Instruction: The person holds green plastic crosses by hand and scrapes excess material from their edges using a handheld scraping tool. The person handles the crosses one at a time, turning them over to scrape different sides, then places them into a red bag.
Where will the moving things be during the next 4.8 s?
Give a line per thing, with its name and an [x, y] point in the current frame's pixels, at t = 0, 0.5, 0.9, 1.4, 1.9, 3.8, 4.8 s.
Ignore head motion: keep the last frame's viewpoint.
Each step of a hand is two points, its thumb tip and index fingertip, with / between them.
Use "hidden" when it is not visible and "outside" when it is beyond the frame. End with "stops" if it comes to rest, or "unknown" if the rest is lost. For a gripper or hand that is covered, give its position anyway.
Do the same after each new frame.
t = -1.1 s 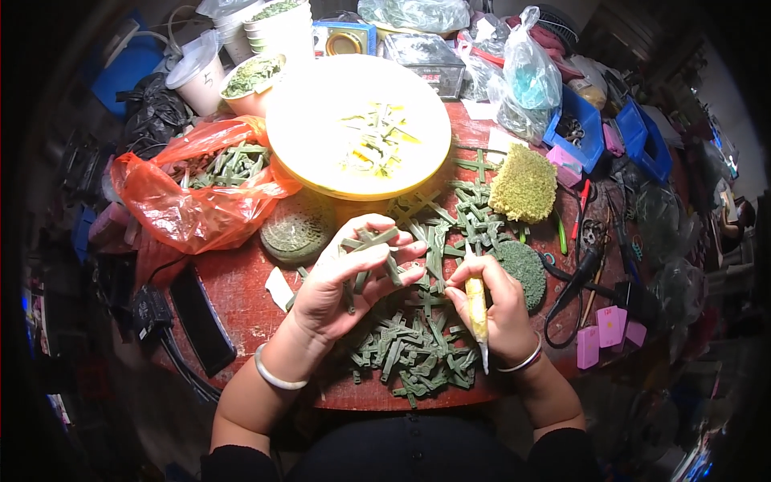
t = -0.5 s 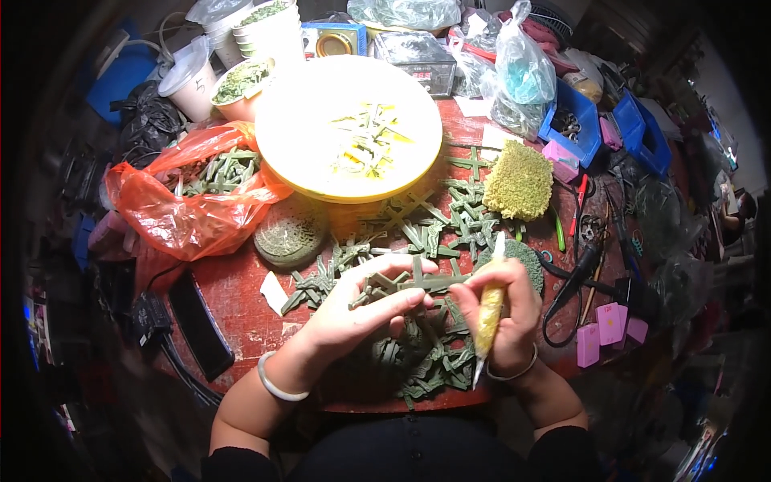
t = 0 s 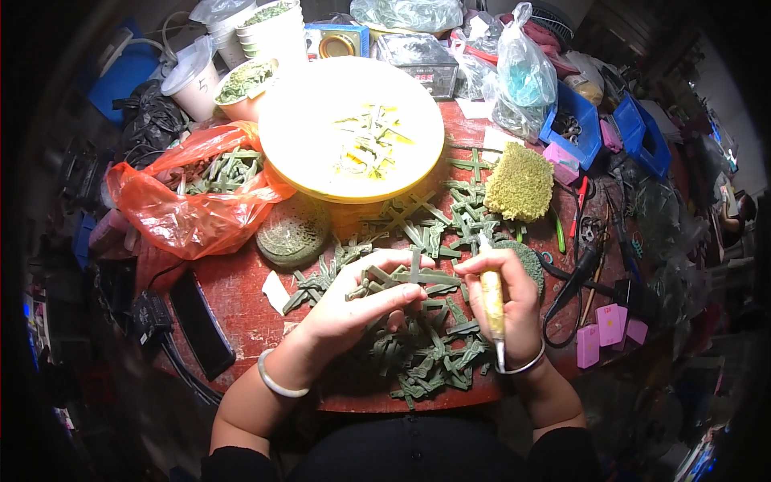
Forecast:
yellow-handled scraping tool: [493, 304] [456, 314] [455, 315] [456, 308] [474, 306] [438, 311] [448, 316]
bunch of green plastic crosses: [400, 280] [395, 281] [394, 282] [374, 289] [386, 305] hidden hidden
left hand: [416, 290]/[427, 265] [419, 298]/[431, 270] [404, 290]/[420, 267] [392, 272]/[397, 271] [423, 315]/[418, 311] [410, 245]/[418, 225] [400, 279]/[409, 256]
right hand: [468, 280]/[469, 267] [456, 297]/[449, 276] [464, 297]/[447, 280] [470, 291]/[456, 278] [443, 305]/[459, 265] [427, 290]/[431, 277] [430, 317]/[438, 281]

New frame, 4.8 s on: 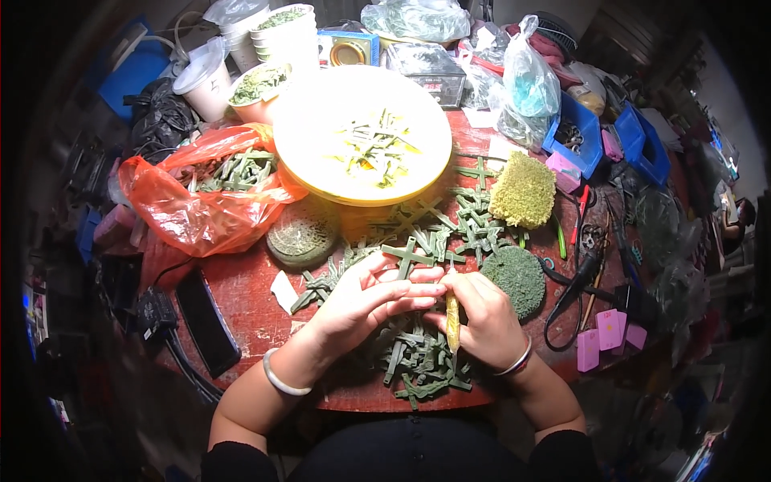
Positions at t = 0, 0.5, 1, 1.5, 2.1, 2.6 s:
yellow-handled scraping tool: [453, 318] [455, 310] [512, 307] [499, 319] [503, 305] [505, 304]
green plastic cross: [406, 258] [400, 257] [407, 279] [415, 290] [417, 293] [415, 299]
left hand: [408, 281]/[417, 260] [369, 234]/[419, 251] [412, 281]/[425, 263] [411, 292]/[438, 275] [411, 296]/[439, 277] [408, 300]/[440, 280]
right hand: [436, 319]/[444, 284] [439, 310]/[448, 281] [475, 283]/[465, 257] [452, 307]/[454, 287] [458, 301]/[458, 281] [459, 306]/[457, 287]

